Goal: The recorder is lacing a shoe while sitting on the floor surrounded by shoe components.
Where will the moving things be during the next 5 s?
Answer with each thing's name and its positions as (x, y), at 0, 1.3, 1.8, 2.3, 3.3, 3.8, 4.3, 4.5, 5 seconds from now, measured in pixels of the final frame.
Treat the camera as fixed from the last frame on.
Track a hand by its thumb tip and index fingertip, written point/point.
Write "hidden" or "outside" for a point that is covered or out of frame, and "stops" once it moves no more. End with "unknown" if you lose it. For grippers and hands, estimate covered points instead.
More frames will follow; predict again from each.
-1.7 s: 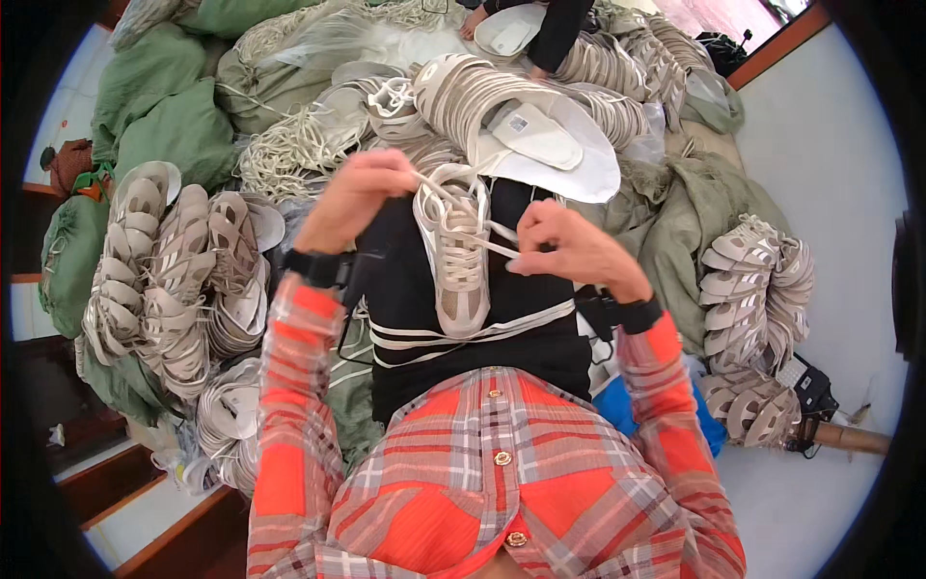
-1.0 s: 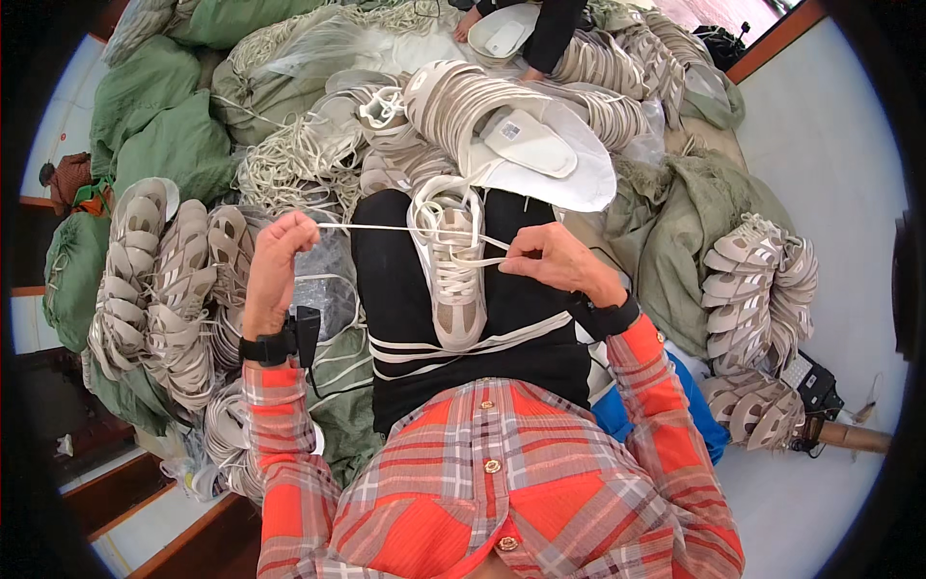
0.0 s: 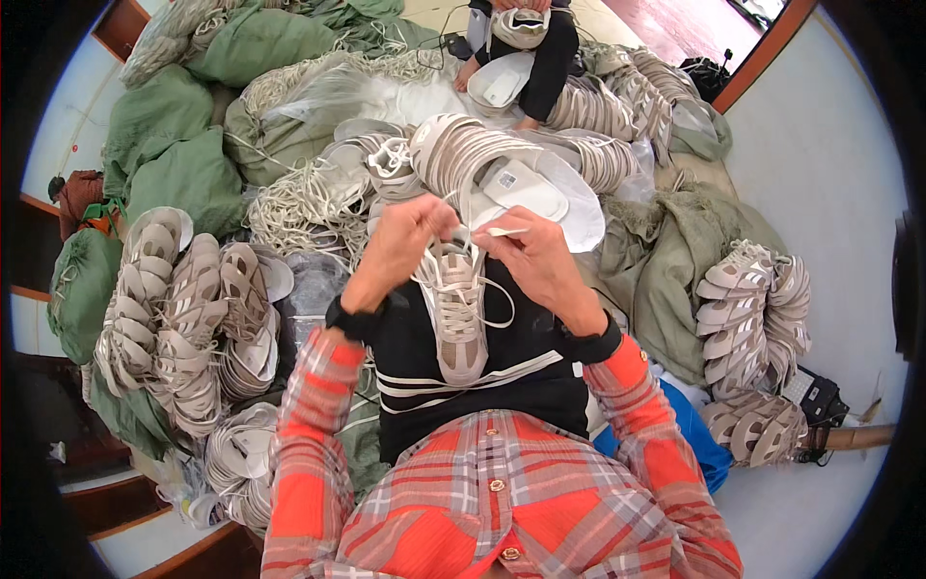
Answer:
laced beige shoe upper: (457, 304) (466, 301) (445, 285) (453, 307) hidden hidden hidden hidden hidden
beige Reebok shoe upper bunch: hidden hidden hidden hidden (476, 323) (423, 293) (450, 312) (461, 310) (417, 317)
long stack of nested shoe uppers: (499, 174) (467, 177) (497, 187) (498, 189) (498, 189) (498, 189) (498, 189) (498, 189) (455, 186)
cream shoelace: (460, 282) (482, 280) hidden hidden hidden hidden hidden hidden hidden
left hand: (455, 220)/(449, 229) (434, 255)/(445, 245) (492, 238)/(484, 221) (442, 289)/(430, 250) (423, 317)/(414, 293) (370, 322)/(380, 319) (411, 346)/(423, 339) (418, 328)/(413, 319) (383, 243)/(395, 225)
right hand: (481, 245)/(487, 240) (528, 204)/(528, 193) (540, 209)/(545, 161) (452, 261)/(420, 238) (457, 256)/(439, 234) (391, 207)/(390, 202) (432, 231)/(431, 219) (455, 230)/(449, 220) (441, 234)/(440, 231)

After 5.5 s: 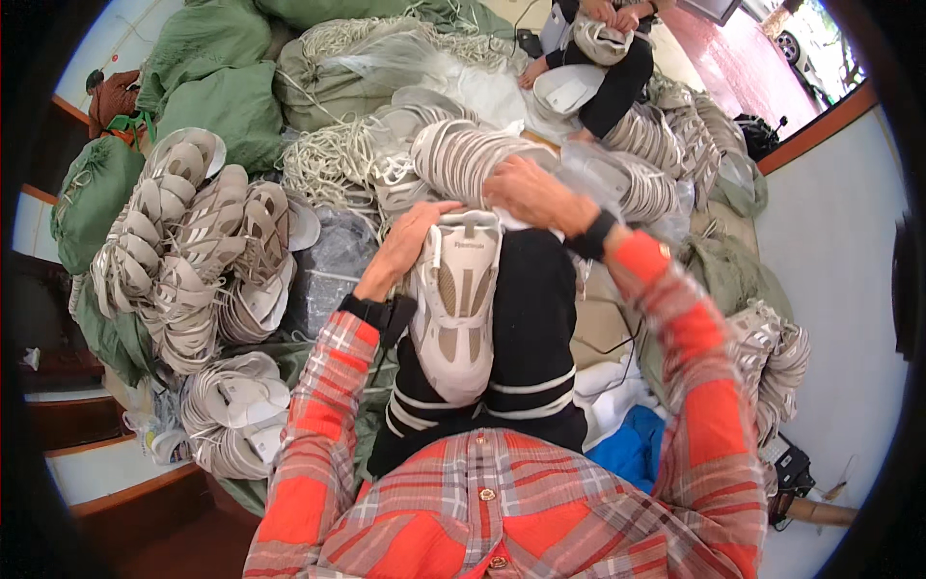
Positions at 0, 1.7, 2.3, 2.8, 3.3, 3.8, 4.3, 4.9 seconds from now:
long stack of nested shoe uppers: (492, 171) (515, 175) stops
cream shoelace: hidden (497, 352) (526, 390) (460, 303) (461, 309) (460, 307) (456, 302) (456, 294)
left hand: (435, 211)/(454, 207) (341, 344)/(349, 362) (362, 470)/(360, 466) (442, 290)/(438, 280) (445, 297)/(443, 285) (448, 302)/(447, 286) (448, 303)/(445, 286) (211, 221)/(214, 213)
right hand: (490, 200)/(483, 186) (625, 357)/(620, 353) (663, 288)/(656, 277) (483, 305)/(484, 300) (482, 301)/(483, 301) (479, 308)/(479, 304) (472, 296)/(475, 290) (519, 375)/(514, 371)

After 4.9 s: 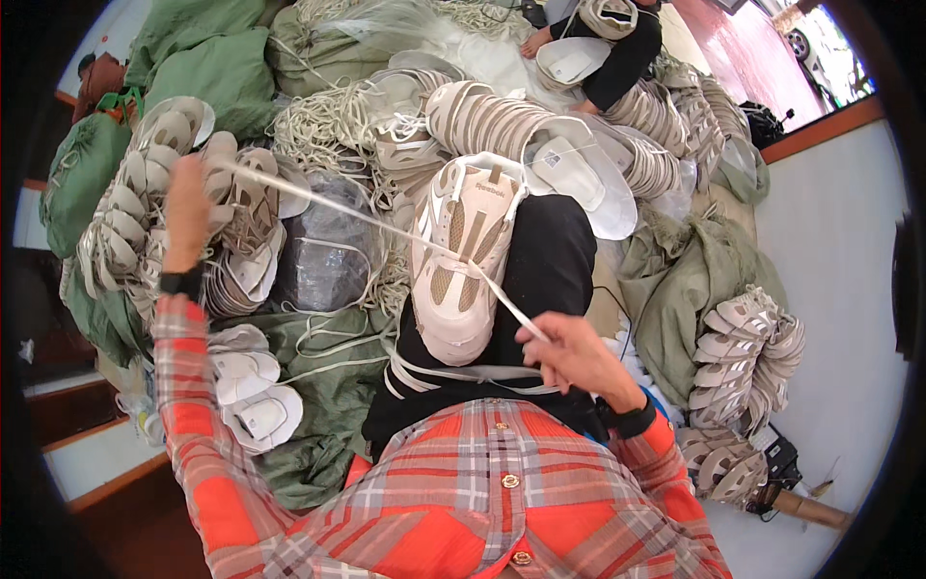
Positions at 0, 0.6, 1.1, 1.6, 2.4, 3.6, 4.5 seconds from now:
beige Reebok shoe upper bunch: (463, 258) (436, 239) (451, 239) (451, 239) (451, 239) (451, 239) (465, 253)
cream shoelace: (460, 259) (424, 251) hidden hidden (498, 273) (452, 281) (484, 254)
left hand: (204, 183)/(207, 175) (40, 357)/(42, 365) (517, 211)/(518, 218) (533, 205)/(536, 227) (406, 306)/(405, 312) (437, 302)/(445, 287) (467, 261)/(461, 237)
right hand: (524, 346)/(517, 341) (730, 329)/(723, 323) (590, 291)/(578, 278) (559, 247)/(548, 259) (671, 173)/(652, 166) (685, 168)/(677, 153) (857, 289)/(853, 266)

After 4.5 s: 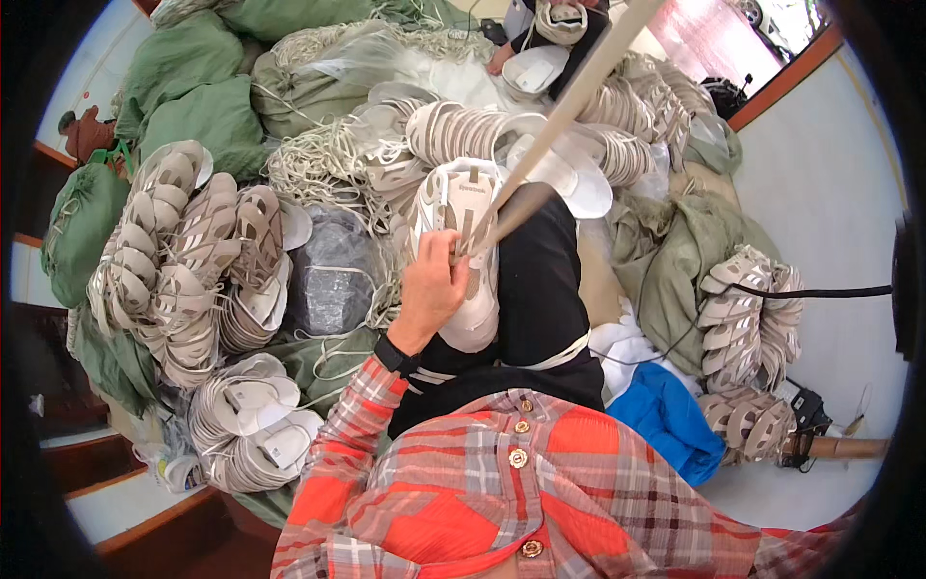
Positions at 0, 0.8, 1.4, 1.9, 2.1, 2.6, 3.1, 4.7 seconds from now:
cream shoelace: (477, 243) (451, 257) (474, 269) (470, 265) (465, 267) (473, 263) (469, 258) (464, 259)
left hand: (464, 260)/(455, 237) (256, 294)/(264, 304) (468, 259)/(470, 264) (467, 257)/(474, 272) (464, 255)/(457, 261) (457, 263)/(460, 249) (422, 131)/(417, 119) (393, 184)/(404, 191)
right hand: (826, 203)/(817, 185) (836, 209)/(826, 189) (493, 274)/(494, 273) (479, 271)/(473, 276) (480, 272)/(472, 280) (484, 269)/(484, 271) (524, 287)/(523, 276) (486, 282)/(488, 282)

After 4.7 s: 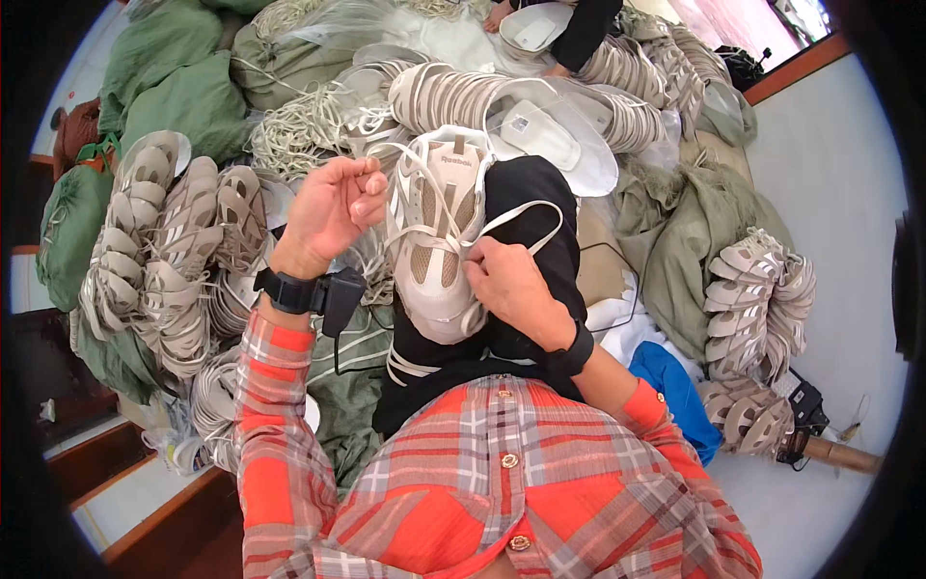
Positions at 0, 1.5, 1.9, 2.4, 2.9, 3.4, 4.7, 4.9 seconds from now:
cream shoelace: (446, 240) (446, 235) (457, 246) (449, 245) (414, 236) (437, 236) (305, 388) (372, 413)
left hand: (361, 160)/(372, 168) (111, 172)/(121, 155) (425, 232)/(435, 212) (384, 181)/(393, 171) (245, 89)/(238, 76) (404, 243)/(401, 234) (176, 325)/(186, 322) (178, 249)/(186, 242)
right hand: (473, 262)/(476, 262) (566, 308)/(554, 302) (564, 270)/(567, 261) (528, 300)/(531, 291) (433, 207)/(437, 208) (417, 134)/(419, 145) (411, 431)/(418, 415) (381, 407)/(373, 402)

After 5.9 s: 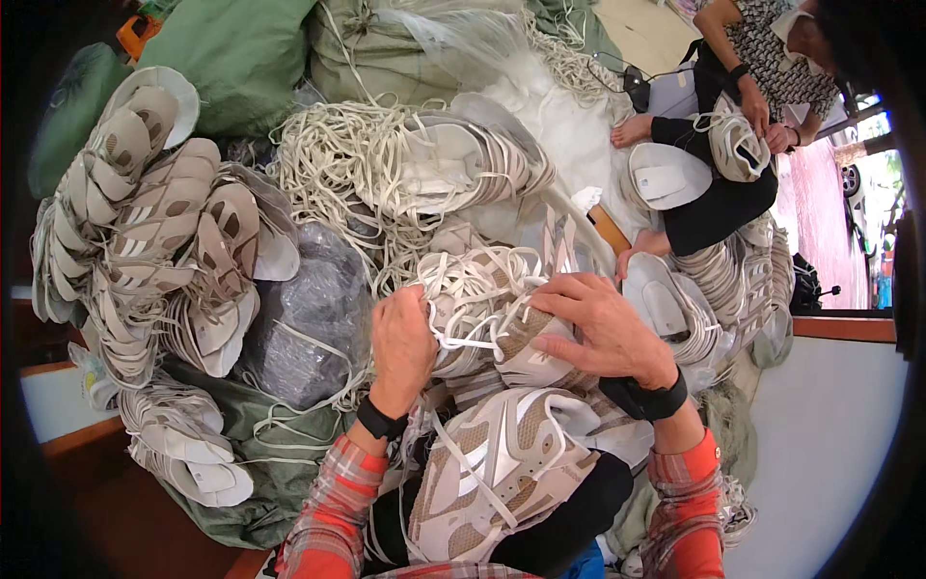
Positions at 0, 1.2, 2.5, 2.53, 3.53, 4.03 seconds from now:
beige Reebok shoe upper bunch: (492, 470) (475, 490) (483, 483) (485, 484) (487, 498) (485, 514)
long stack of nested shoe uppers: (557, 355) (626, 479) stops
stack of laced shoe uppers: (466, 326) (431, 337) stops
cream shoelace: (470, 470) (466, 444) (449, 438) (450, 437) (481, 451) (476, 422)
left hand: (425, 303)/(422, 292) (451, 501)/(445, 491) (445, 484)/(440, 490) (444, 484)/(439, 490) (458, 496)/(459, 494) (471, 525)/(456, 512)
right hand: (544, 343)/(537, 302) (505, 516)/(506, 505) (485, 498)/(477, 495) (486, 500)/(476, 498) (684, 504)/(680, 491) (742, 481)/(747, 467)

